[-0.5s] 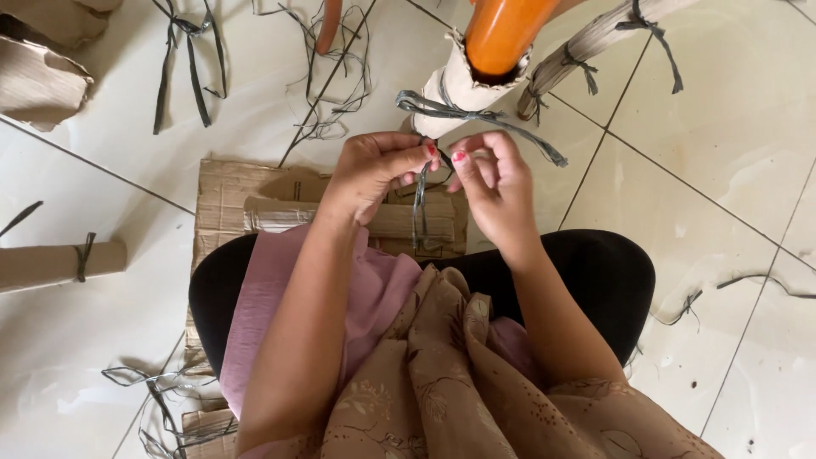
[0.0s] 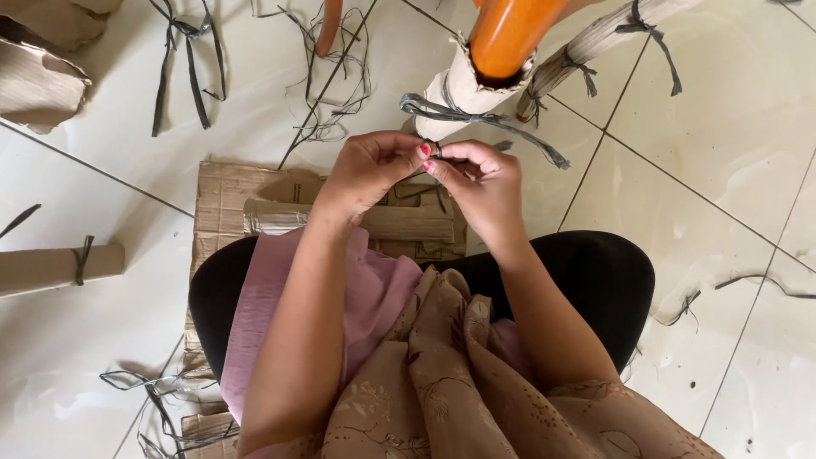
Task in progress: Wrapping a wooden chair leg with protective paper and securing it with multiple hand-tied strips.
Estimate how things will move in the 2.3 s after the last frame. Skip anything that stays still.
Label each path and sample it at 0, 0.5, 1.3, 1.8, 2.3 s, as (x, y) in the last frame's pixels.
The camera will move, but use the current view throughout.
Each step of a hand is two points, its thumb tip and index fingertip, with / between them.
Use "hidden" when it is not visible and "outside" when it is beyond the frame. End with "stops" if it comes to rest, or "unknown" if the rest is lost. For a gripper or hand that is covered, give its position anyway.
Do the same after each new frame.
left hand: (423, 155)/(425, 147) (420, 156)/(422, 161) (415, 156)/(426, 143) (405, 145)/(415, 139) (396, 139)/(402, 130)
right hand: (432, 165)/(440, 157) (428, 161)/(434, 152) (440, 155)/(450, 144) (439, 157)/(442, 146) (459, 161)/(444, 162)

